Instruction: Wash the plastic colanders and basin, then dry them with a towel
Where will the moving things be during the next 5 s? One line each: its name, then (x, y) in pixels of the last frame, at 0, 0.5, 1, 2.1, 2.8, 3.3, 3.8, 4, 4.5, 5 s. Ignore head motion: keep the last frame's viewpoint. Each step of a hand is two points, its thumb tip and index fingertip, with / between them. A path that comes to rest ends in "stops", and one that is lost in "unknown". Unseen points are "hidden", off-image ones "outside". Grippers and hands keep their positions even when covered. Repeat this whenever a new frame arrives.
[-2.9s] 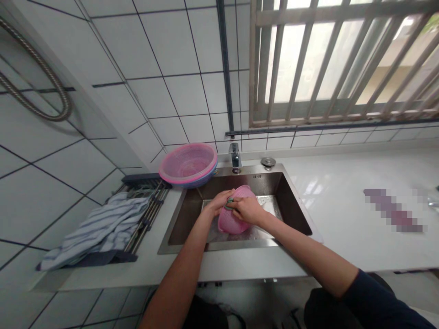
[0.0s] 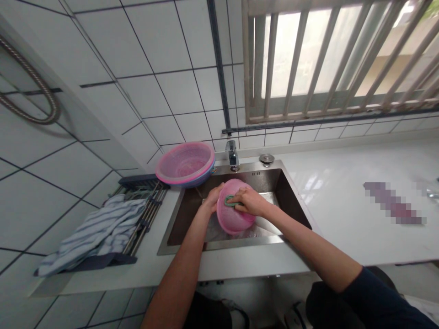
pink plastic basin: (236, 207) (239, 204) (238, 208) (238, 205) (238, 208) (243, 204) (238, 203) (242, 201) (239, 208) (239, 206)
green scouring pad: (230, 200) (226, 204) (240, 188) (244, 186) (242, 187) (236, 193) (230, 201) (248, 179) (239, 190) (231, 199)
left hand: (228, 182)/(229, 189) (231, 183)/(232, 191) (236, 186)/(238, 191) (235, 186)/(236, 190) (237, 189)/(237, 190) (235, 188)/(238, 189) (232, 187)/(233, 188) (235, 187)/(238, 188) stops
right hand: (235, 205)/(227, 202) (226, 211)/(224, 211) (240, 195)/(234, 193) (245, 192)/(239, 189) (243, 193)/(240, 193) unknown

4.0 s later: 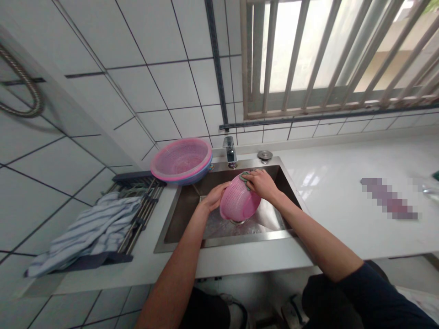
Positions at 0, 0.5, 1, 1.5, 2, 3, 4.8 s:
green scouring pad: (246, 176) (237, 187) (229, 196) (224, 203) (236, 185) (228, 193) (248, 178)
right hand: (246, 182)/(242, 178) (239, 192)/(234, 189) (232, 200)/(229, 198) (227, 210)/(223, 209) (240, 191)/(233, 188) (231, 201)/(227, 198) (250, 183)/(243, 179)

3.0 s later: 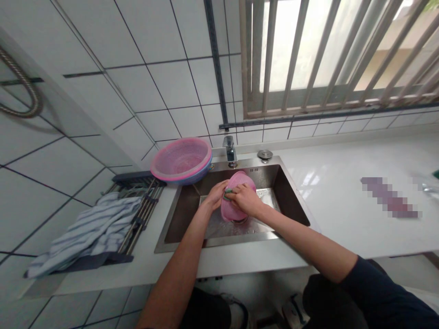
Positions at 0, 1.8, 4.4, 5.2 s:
green scouring pad: (228, 193) (248, 177) (244, 182) (235, 192)
right hand: (231, 200)/(227, 198) (250, 182)/(243, 178) (248, 186)/(242, 183) (238, 198)/(232, 197)

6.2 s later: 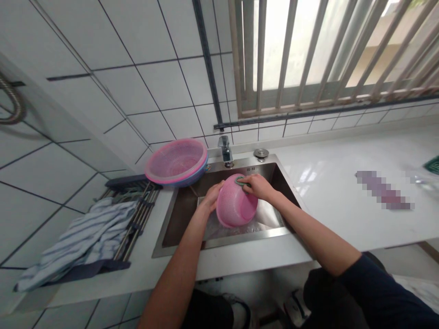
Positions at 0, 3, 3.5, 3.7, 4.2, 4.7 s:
green scouring pad: (241, 181) (226, 194) (239, 185) (230, 192) (242, 181) (245, 178)
right hand: (244, 186)/(236, 182) (231, 200)/(225, 197) (242, 189)/(236, 185) (232, 199)/(227, 196) (242, 186)/(237, 183) (245, 183)/(240, 180)

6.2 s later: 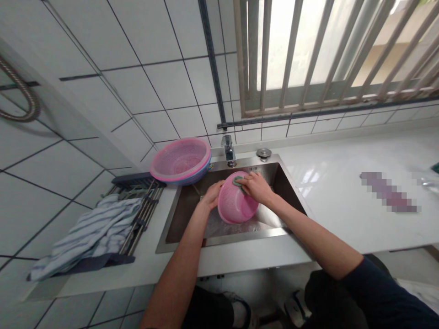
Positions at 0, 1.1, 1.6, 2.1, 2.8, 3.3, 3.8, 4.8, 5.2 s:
pink plastic basin: (237, 197) (238, 204) (238, 193) (235, 190) (233, 189) (233, 190) (229, 192) (145, 129) (173, 156)
green scouring pad: (238, 181) (241, 182) (248, 174) (243, 169) (240, 173) (247, 179) (267, 173) hidden hidden
left hand: (229, 182)/(228, 184) (234, 183)/(234, 187) (223, 177)/(223, 183) (212, 178)/(216, 183) (211, 179)/(217, 182) (212, 177)/(217, 181) (216, 178)/(218, 187) (124, 122)/(120, 141) (180, 155)/(174, 162)
right hand: (241, 186)/(235, 183) (242, 188)/(235, 186) (250, 177)/(245, 174) (244, 174)/(242, 172) (243, 176)/(240, 176) (249, 180)/(247, 179) (265, 166)/(264, 169) (256, 164)/(258, 178) (255, 166)/(256, 181)

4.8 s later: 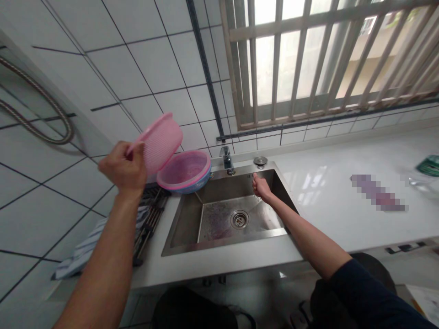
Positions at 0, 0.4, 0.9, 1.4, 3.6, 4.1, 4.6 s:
pink plastic basin: (156, 146) (178, 167) (180, 167) (178, 171) hidden (155, 162) (190, 215)
green scouring pad: hidden hidden (246, 211) (242, 164) stops
white and blue striped towel: (89, 249) (89, 249) (89, 249) (89, 249) (241, 191) (244, 191) (259, 172)
left hand: (141, 142)/(136, 156) (184, 166)/(179, 172) (190, 180)/(186, 172) (182, 212)/(186, 207) unknown
right hand: (253, 171)/(255, 184) (251, 173)/(253, 187) (248, 219)/(246, 214) (242, 163)/(240, 152) (240, 196)/(239, 191) (240, 194)/(240, 187) (262, 166)/(263, 163)

